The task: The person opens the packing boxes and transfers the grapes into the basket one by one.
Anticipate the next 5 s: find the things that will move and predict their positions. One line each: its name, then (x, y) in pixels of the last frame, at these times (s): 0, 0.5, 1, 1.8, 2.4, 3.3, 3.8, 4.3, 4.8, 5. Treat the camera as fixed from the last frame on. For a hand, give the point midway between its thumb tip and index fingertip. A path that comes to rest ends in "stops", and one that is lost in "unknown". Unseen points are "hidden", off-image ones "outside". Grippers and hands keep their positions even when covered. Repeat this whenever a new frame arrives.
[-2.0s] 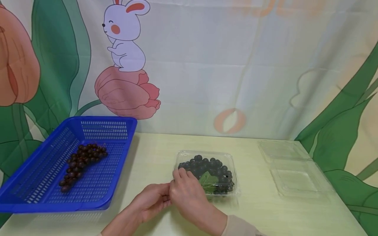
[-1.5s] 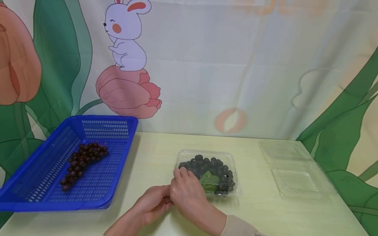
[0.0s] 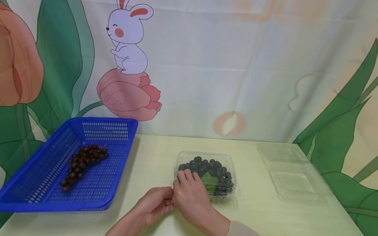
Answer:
left hand: (174, 185) (175, 182) (174, 181) stops
right hand: (175, 182) (179, 180) (181, 173) (195, 175) (204, 175) (216, 176) (217, 176) (218, 177) stops

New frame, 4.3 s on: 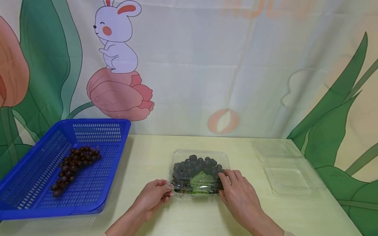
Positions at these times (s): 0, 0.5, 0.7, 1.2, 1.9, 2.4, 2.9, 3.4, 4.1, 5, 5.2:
right hand: (213, 175) (215, 175) (215, 175) (215, 175) (216, 175) (217, 175) (217, 176) (218, 175) (217, 172) (219, 168) (218, 166)

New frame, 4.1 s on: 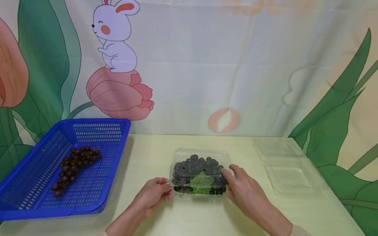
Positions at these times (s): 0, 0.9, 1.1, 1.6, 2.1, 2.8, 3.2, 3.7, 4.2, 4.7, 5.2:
clear plastic clamshell box: (201, 172) (201, 171) (201, 171) (201, 171) (201, 170) (201, 167) (201, 165) (201, 163) (201, 161) stops
right hand: (218, 171) (219, 167) (219, 166) (218, 159) (218, 153) (219, 142) (217, 138) (217, 132) (215, 128) (216, 126) (217, 126)

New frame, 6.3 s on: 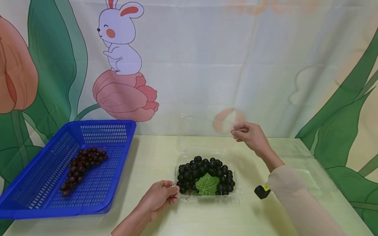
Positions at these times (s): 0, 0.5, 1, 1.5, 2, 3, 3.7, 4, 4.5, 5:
right hand: (224, 129) (222, 137) (221, 142) (219, 145) (219, 147) (218, 148) (222, 148) (224, 150) (225, 153) (225, 157)

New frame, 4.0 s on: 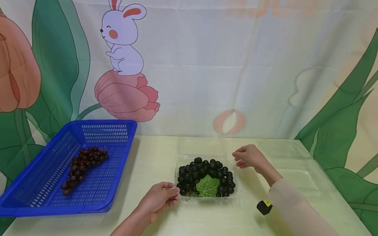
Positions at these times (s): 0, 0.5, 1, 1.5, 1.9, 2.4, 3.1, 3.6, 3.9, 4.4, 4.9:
left hand: (175, 180) (175, 180) (175, 180) (175, 180) (175, 180) (175, 180) (175, 179) (174, 177) (176, 178) (180, 179) (186, 178)
right hand: (224, 150) (225, 153) (225, 157) (226, 161) (226, 165) (226, 169) stops

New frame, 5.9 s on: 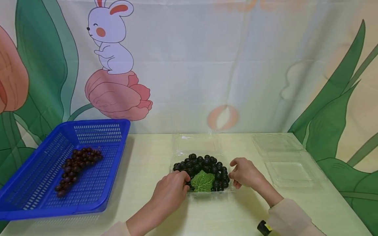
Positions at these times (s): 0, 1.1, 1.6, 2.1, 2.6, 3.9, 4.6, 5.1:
left hand: (184, 177) (187, 182) (184, 180) (186, 178) (181, 176) (182, 170) (178, 166) (181, 164)

